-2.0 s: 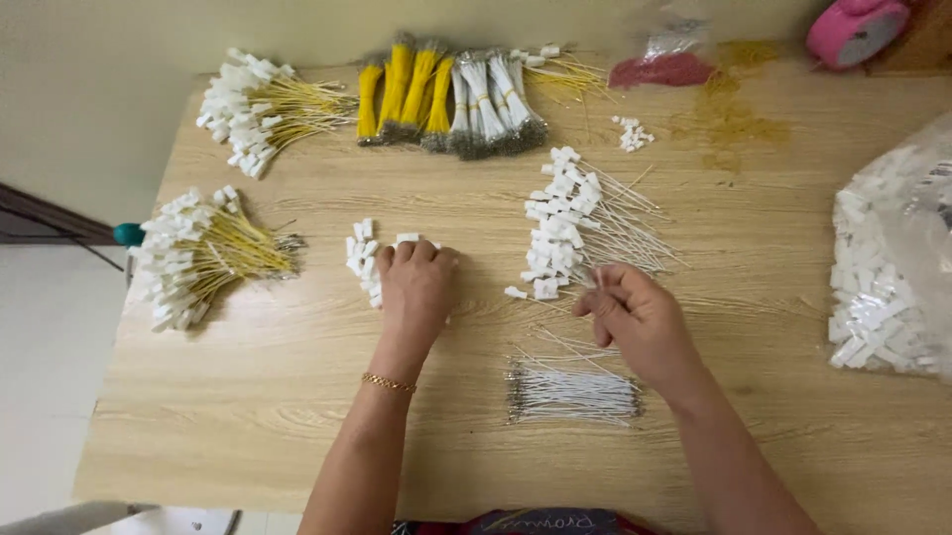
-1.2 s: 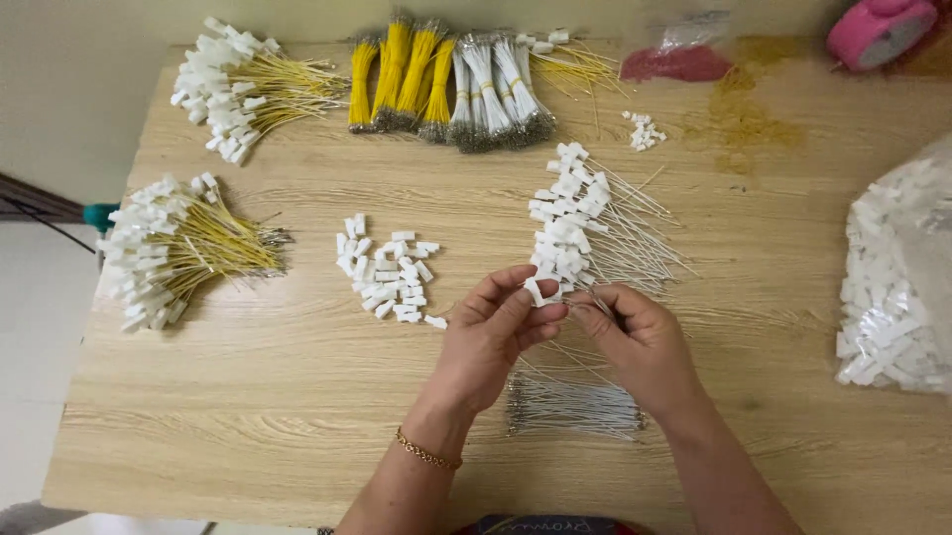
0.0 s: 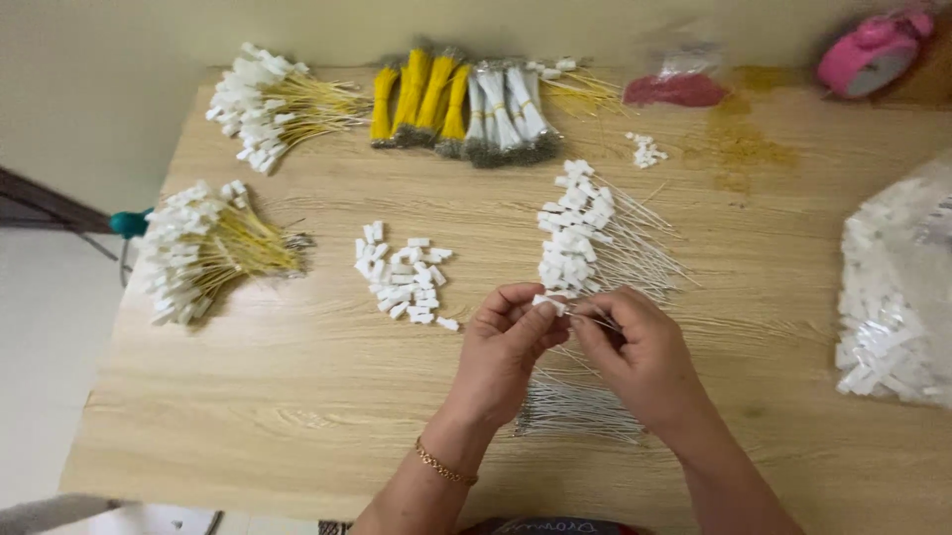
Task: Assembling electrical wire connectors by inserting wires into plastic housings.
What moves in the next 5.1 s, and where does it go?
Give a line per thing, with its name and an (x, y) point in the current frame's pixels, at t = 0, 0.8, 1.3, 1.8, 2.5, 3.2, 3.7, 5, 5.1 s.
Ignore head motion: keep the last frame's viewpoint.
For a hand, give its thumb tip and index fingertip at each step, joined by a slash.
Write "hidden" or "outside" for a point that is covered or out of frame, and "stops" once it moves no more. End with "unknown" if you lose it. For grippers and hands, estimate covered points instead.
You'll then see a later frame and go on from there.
white plastic connector housing: (448, 322) (448, 322) (486, 306) (527, 289) (541, 289) (549, 278) hidden hidden hidden
left hand: (542, 309)/(539, 293) (527, 316)/(526, 299) (440, 326)/(443, 316) (527, 294)/(533, 273) (524, 281)/(528, 275) (533, 275)/(539, 266) (433, 260)/(429, 259) (533, 259)/(542, 247) (534, 258)/(543, 247)
right hand: (578, 327)/(576, 315) (562, 322)/(565, 317) (590, 286)/(578, 266) (561, 312)/(556, 303) (558, 299)/(562, 288) (562, 289)/(563, 283) (602, 264)/(595, 249) (584, 296)/(584, 288) (581, 295)/(581, 287)

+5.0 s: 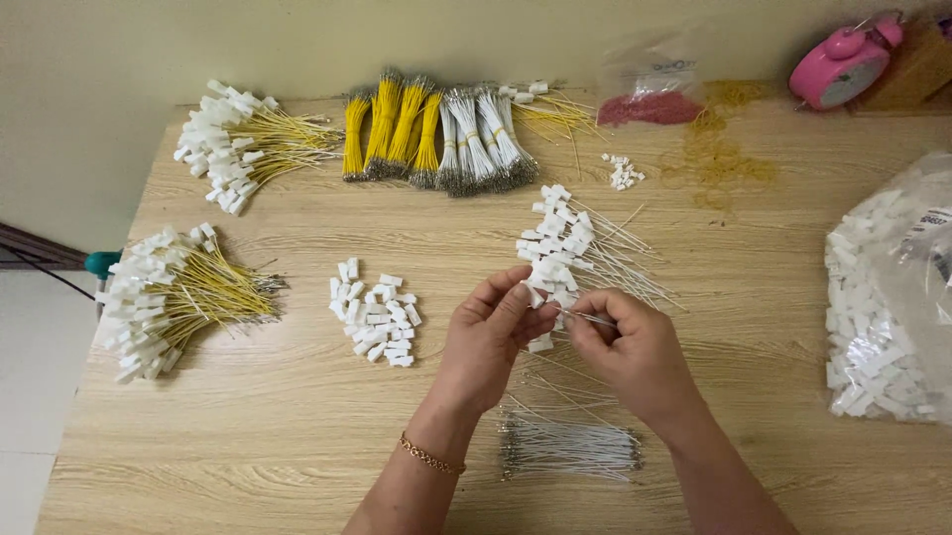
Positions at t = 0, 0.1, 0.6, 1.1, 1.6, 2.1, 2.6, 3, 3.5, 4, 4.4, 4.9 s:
white plastic connector housing: hidden hidden hidden hidden hidden hidden (514, 309) (535, 322) (544, 323) (548, 322) (548, 323) hidden
thin white wire: hidden hidden hidden hidden hidden hidden (567, 320) (583, 329) (584, 332) (579, 330) (575, 333) hidden
left hand: (520, 290)/(528, 277) (521, 289)/(529, 276) (527, 296)/(532, 287) (530, 301)/(535, 294) (518, 304)/(508, 283) (400, 309)/(386, 299) (500, 311)/(509, 299) (517, 317)/(531, 307) (521, 319)/(534, 310) (529, 318)/(545, 314) (531, 318)/(544, 314) (412, 298)/(406, 294)
right hand: (574, 326)/(574, 317) (571, 326)/(571, 317) (565, 321)/(566, 316) (566, 323)/(568, 313) (564, 315)/(571, 313) (599, 307)/(607, 281) (570, 324)/(561, 302) (569, 330)/(566, 314) (568, 336)/(566, 324) (572, 333)/(573, 317) (566, 337)/(568, 324) (532, 360)/(543, 351)

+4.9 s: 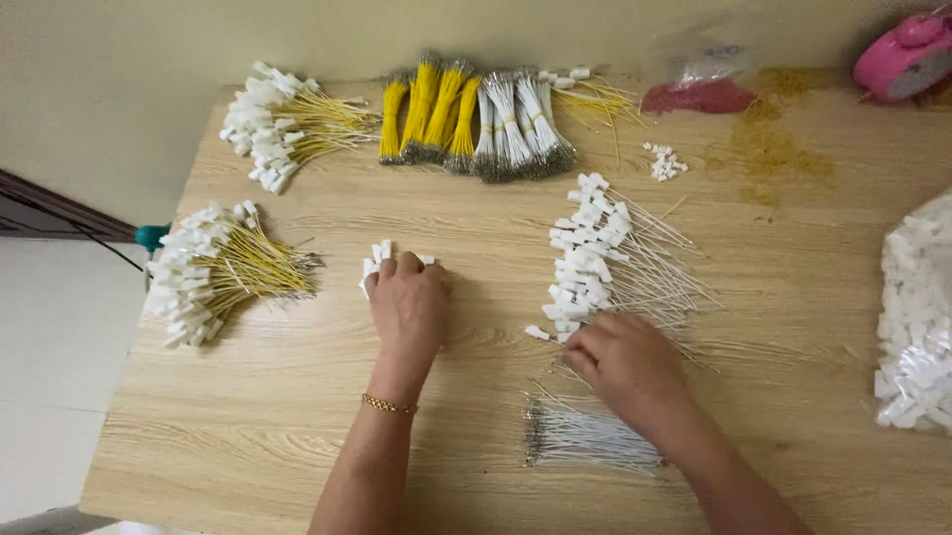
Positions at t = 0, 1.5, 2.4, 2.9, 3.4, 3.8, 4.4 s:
white plastic connector housing: hidden (552, 315) (562, 319) (567, 316) (579, 310) hidden hidden
left hand: (443, 283)/(437, 279) (533, 305)/(539, 305) (543, 309)/(551, 312) (545, 305)/(553, 310) (558, 311)/(555, 302) (441, 301)/(431, 288) (450, 311)/(435, 305)
right hand: (564, 353)/(576, 344) (591, 336)/(590, 334) (583, 338)/(587, 330) (583, 334)/(591, 328) (605, 315)/(602, 315) (607, 335)/(614, 303) (577, 347)/(578, 334)

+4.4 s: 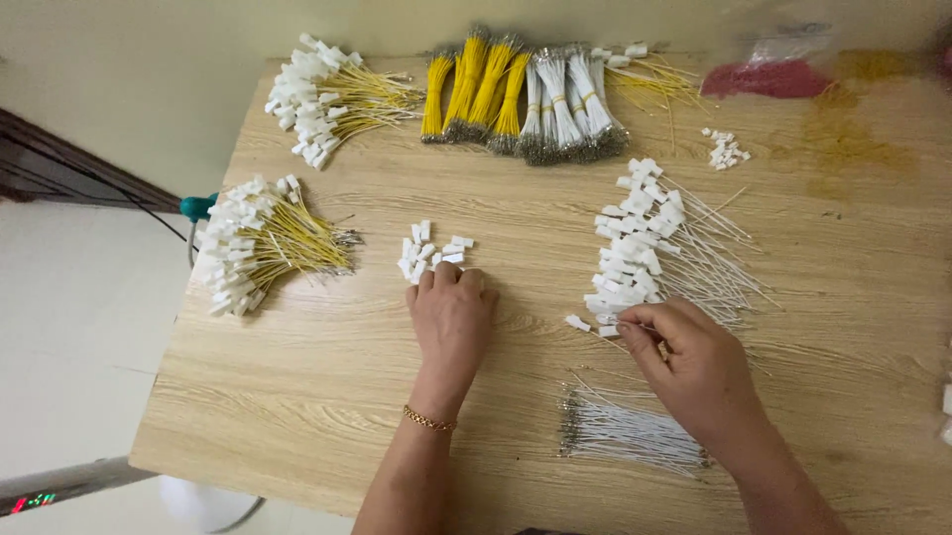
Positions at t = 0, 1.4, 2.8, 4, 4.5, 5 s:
thin white wire: (634, 325) (653, 331) hidden hidden hidden hidden
thin white wire: hidden hidden (619, 336) (664, 325) (659, 324) (643, 332)
left hand: (490, 290)/(476, 283) (615, 334)/(618, 321) (477, 301)/(472, 298) (600, 309)/(614, 297) (604, 315)/(613, 300) (604, 321)/(613, 307)
right hand: (625, 335)/(627, 322) (642, 338)/(651, 333) (620, 341)/(632, 336) (653, 329)/(665, 322) (651, 333)/(658, 321) (630, 340)/(640, 330)

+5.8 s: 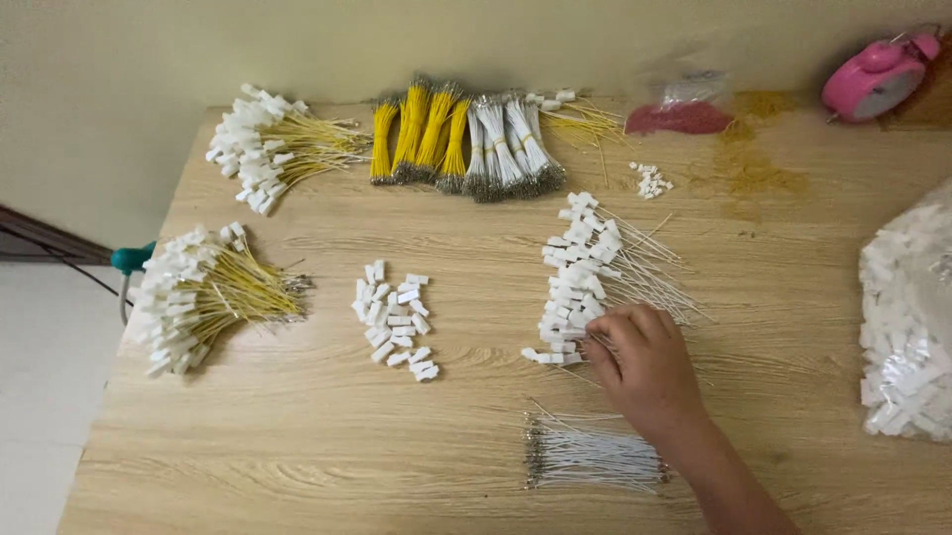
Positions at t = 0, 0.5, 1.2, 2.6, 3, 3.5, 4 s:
bunch of yellow wires with white connectors: (214, 294) (214, 294) (214, 294) (196, 270) (205, 274) (205, 278) (179, 285)
right hand: (586, 347)/(597, 332) (585, 350)/(594, 334) (634, 357)/(646, 342) (637, 360)/(650, 346) (638, 362)/(651, 348) (644, 358)/(657, 346) (649, 359)/(661, 347)

